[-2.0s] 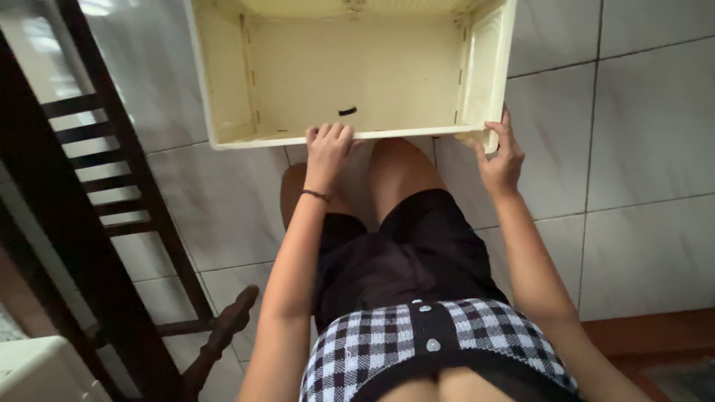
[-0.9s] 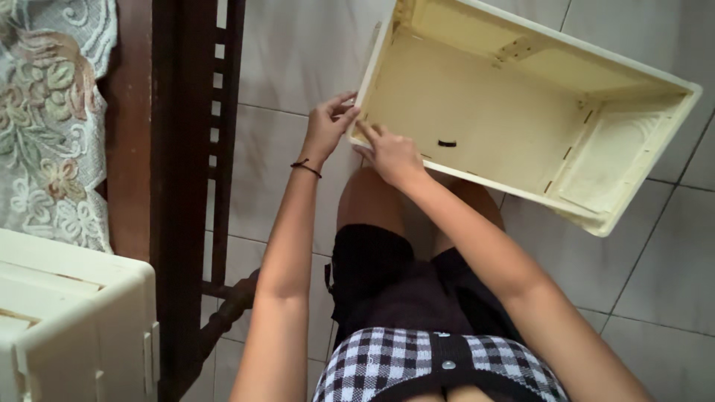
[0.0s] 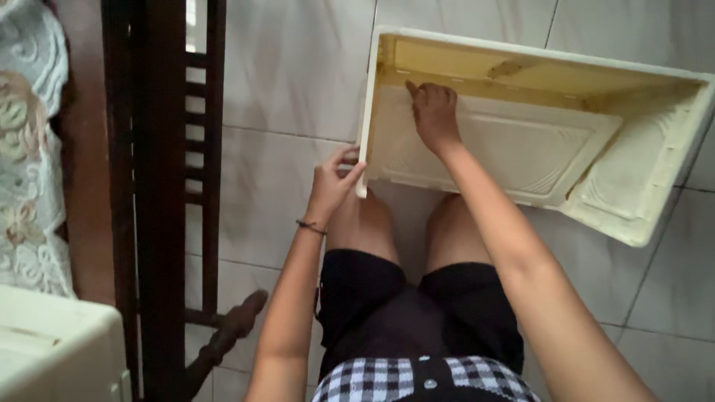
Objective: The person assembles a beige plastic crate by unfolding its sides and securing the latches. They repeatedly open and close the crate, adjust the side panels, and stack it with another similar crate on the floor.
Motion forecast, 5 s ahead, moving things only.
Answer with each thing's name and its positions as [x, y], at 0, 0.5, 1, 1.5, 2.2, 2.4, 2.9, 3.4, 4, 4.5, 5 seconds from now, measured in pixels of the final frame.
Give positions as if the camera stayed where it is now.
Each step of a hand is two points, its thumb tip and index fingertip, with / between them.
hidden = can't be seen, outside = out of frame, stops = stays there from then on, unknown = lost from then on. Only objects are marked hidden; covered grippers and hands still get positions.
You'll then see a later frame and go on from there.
beige folding crate with wheels: [520, 134] [501, 106] [489, 91] [484, 85] [486, 85] [487, 85] [488, 91] [502, 102] [497, 120] [473, 111] [484, 119]
left hand: [363, 165]/[357, 147] [352, 148]/[346, 131] [346, 88]/[319, 61] [344, 7]/outside [343, 6]/outside [344, 7]/outside [341, 5]/outside [355, 15]/outside [523, 61]/[513, 38] [631, 91]/[653, 55] [648, 84]/[648, 72]
right hand: [416, 107]/[409, 83] [411, 95]/[408, 64] [389, 54]/[385, 46] [349, 13]/outside [347, 4]/outside [347, 3]/[366, 0] [345, 34]/[366, 30] [430, 57]/[448, 19] [655, 104]/[705, 73] [661, 103]/[699, 66] [680, 84]/[693, 55]

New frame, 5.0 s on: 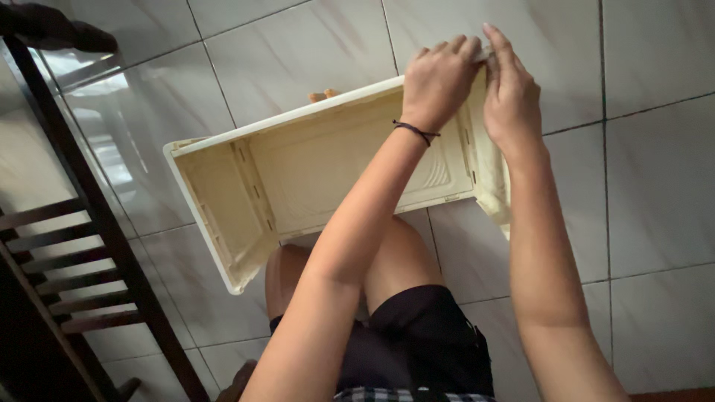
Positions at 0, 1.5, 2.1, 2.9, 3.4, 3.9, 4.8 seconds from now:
beige folding crate with wheels: [341, 162] [368, 152] [373, 158] [342, 159] [347, 151] [360, 147] [360, 146]
left hand: [479, 61]/[472, 50] [358, 199]/[361, 179] [368, 205]/[368, 185] [270, 229]/[246, 208] [261, 231]/[230, 209] [352, 200]/[329, 169] [333, 181]/[323, 167]
right hand: [495, 61]/[490, 30] [406, 200]/[404, 161] [425, 181]/[419, 168] [432, 198]/[414, 169] [397, 192]/[390, 161] [396, 183]/[388, 160] [398, 148]/[403, 147]

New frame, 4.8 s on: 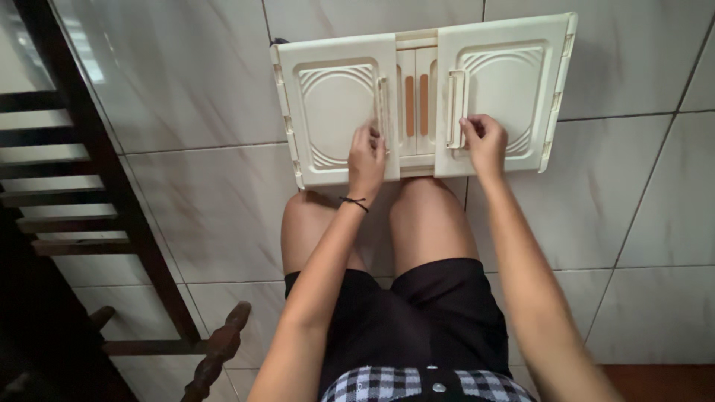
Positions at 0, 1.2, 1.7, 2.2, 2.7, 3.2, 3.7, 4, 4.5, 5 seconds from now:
beige folding crate with wheels: [421, 104] [425, 98] [411, 98] [391, 62] outside outside outside stops
beige folding crate: hidden hidden hidden hidden hidden hidden [82, 394] [82, 394] [82, 394] [83, 338]
left hand: [381, 138]/[373, 117] [411, 151]/[398, 117] [291, 154]/[265, 141] [269, 129]/[247, 120] outside outside [274, 166]/[236, 163] [274, 311]/[242, 309] outside outside
right hand: [462, 120]/[466, 120] [442, 131]/[439, 106] [534, 133]/[579, 117] [489, 125]/[510, 109] outside outside [404, 103]/[428, 75] [351, 196]/[350, 170] outside/[169, 391] outside

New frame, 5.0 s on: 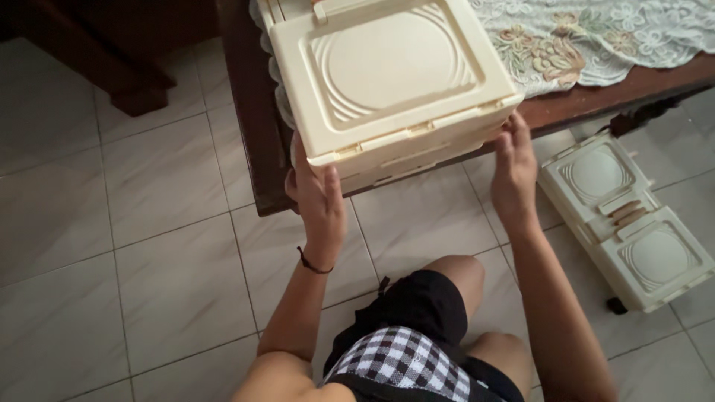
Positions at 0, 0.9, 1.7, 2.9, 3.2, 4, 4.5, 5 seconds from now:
beige folding crate: [385, 67] [439, 54] [591, 249] [662, 213] [664, 213] stops
left hand: [331, 167]/[301, 134] [361, 196]/[369, 150] [500, 228]/[507, 182] [643, 125]/[631, 128] [655, 123]/[636, 128] [592, 227]/[603, 204] [549, 194]/[559, 171] [378, 94]/[382, 78]
right hand: [505, 133]/[507, 105] [507, 115]/[501, 107] outside outside outside [606, 280]/[609, 274] [582, 183]/[576, 161] [556, 114]/[527, 117]

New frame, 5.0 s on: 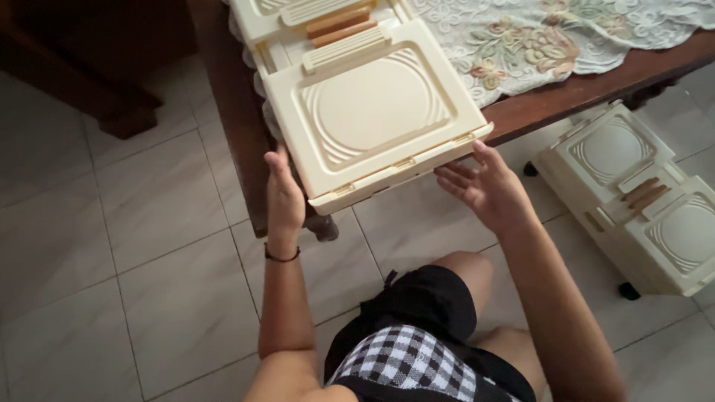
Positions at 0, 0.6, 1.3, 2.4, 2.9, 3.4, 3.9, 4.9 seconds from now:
beige folding crate: [352, 67] [363, 74] [393, 53] outside [604, 367] [620, 340] [634, 351] [617, 363]
left hand: [272, 155]/[289, 128] [308, 136]/[273, 101] [314, 138]/[290, 112] [527, 246]/[533, 252] [525, 260]/[521, 257] [536, 263]/[530, 255] [556, 272]/[545, 264] [593, 360]/[618, 340]
right hand: [480, 144]/[459, 143] [476, 126]/[467, 121] [524, 152]/[514, 123] outside outside outside outside [605, 384]/[637, 398]

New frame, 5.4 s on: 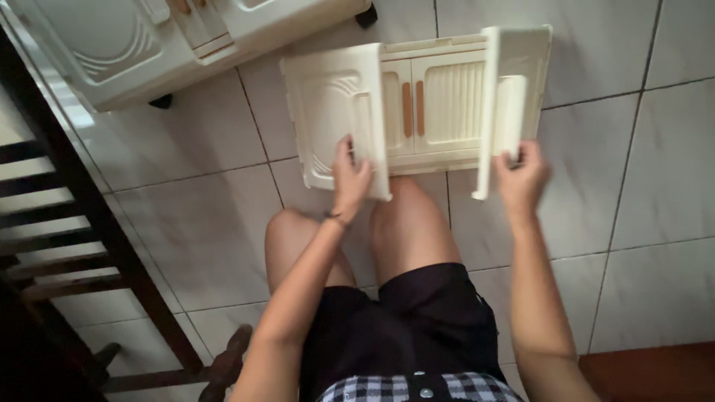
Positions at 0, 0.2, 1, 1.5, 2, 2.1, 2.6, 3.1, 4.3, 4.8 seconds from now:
beige folding crate: [413, 109] [423, 110] [409, 111] [397, 103] [403, 108] [406, 110] [417, 107] [418, 112] [441, 111] [458, 105]
left hand: [364, 160]/[349, 139] [323, 171]/[310, 149] [263, 168]/[229, 151] [283, 173]/[289, 158] [288, 169]/[289, 155] [287, 170]/[290, 154] [322, 176]/[317, 137] [321, 155]/[325, 127] [339, 145]/[338, 117] [311, 122]/[273, 62]
right hand: [503, 152]/[511, 148] [580, 161]/[589, 156] [648, 150]/[667, 130] [426, 83]/[429, 72] [408, 94]/[424, 90] [410, 94]/[426, 87] [419, 80]/[436, 47] [412, 97]/[434, 59] [456, 156]/[452, 136] [518, 107]/[499, 107]

